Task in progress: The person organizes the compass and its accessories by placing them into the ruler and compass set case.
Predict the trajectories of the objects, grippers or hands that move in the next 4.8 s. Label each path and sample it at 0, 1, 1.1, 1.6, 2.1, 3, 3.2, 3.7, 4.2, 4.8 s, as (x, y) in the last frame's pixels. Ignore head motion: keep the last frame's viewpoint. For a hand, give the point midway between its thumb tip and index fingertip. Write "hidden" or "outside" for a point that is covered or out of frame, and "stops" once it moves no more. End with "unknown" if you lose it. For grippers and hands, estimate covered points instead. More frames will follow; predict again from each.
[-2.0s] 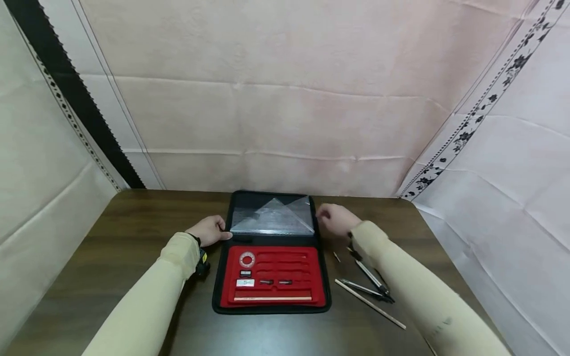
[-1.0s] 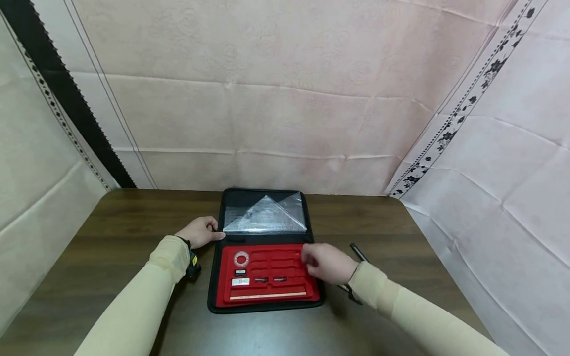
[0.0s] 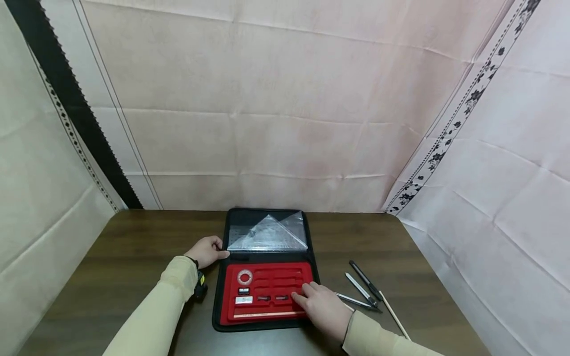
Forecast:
silver divider compass with black head: (360, 289) (360, 289) (360, 289) (360, 289) (360, 289) (353, 282) (350, 279) (323, 258) (290, 266) (279, 275)
right hand: (295, 304) (299, 308) (299, 307) (302, 310) (301, 304) (360, 290) (359, 289) (326, 261) (292, 265) (285, 270)

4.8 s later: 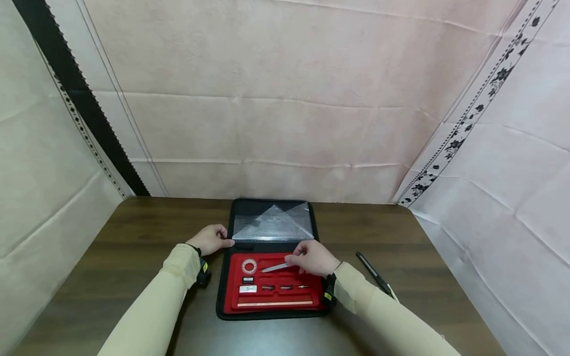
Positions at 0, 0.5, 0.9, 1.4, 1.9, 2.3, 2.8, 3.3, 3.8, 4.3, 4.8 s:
black and silver utility knife: (372, 272) (372, 272) (372, 272) (372, 272) (372, 272) (357, 266) (356, 262) (341, 259) (315, 254) (280, 254) (263, 256)
right hand: (288, 261) (296, 264) (293, 267) (295, 265) (355, 260) (364, 264) (361, 263) (351, 262) (328, 257) (287, 260) (270, 261)

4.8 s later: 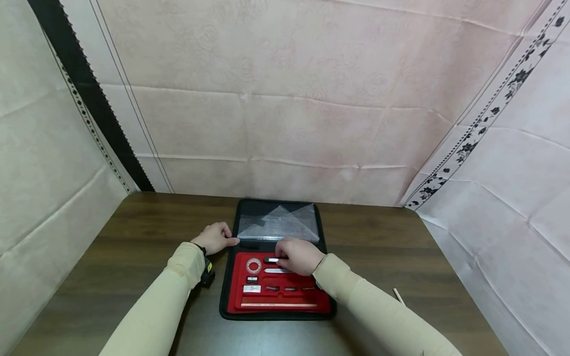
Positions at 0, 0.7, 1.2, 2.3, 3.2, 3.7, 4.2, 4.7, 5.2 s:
black and silver utility knife: (275, 260) (287, 262) stops
right hand: (275, 262) (300, 258) (303, 260) (299, 259) (298, 261) (293, 265) (292, 270) (297, 271) (303, 266)

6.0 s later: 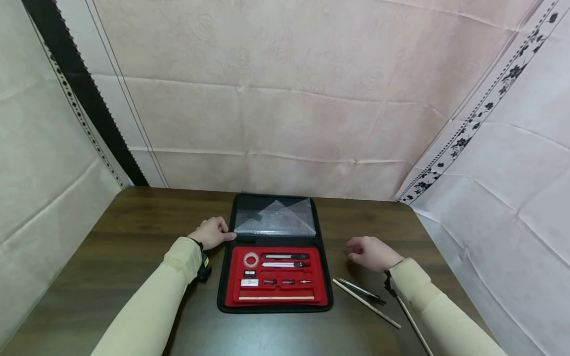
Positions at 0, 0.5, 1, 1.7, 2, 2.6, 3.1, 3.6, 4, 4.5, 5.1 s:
silver drawing compass with black head: (362, 291) (362, 291) (362, 291) (358, 285) (356, 273) (321, 251) (282, 273) stops
right hand: (346, 253) (372, 251) (355, 279) (362, 286) (358, 277) (320, 257) (283, 273) (287, 270) (298, 271) (299, 270) (299, 266)

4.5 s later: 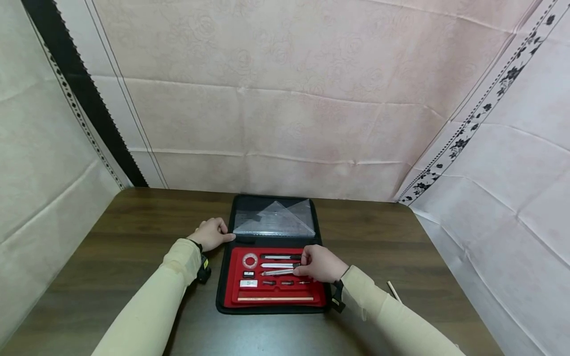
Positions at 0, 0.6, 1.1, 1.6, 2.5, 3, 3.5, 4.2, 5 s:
right hand: (298, 270) (299, 267) (299, 268) (296, 270) (292, 272) (292, 271) (304, 272) (352, 295) (353, 292)

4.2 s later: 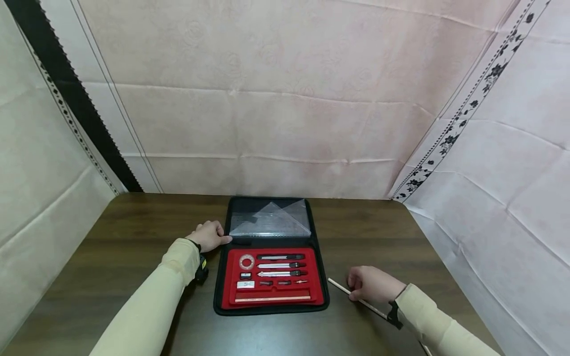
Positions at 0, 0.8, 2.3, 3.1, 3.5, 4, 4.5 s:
plain wooden pencil: (362, 302) (360, 294) (262, 295) (269, 297) stops
right hand: (349, 293) (349, 289) (260, 297) (273, 305) (279, 309) (278, 306) (279, 303)

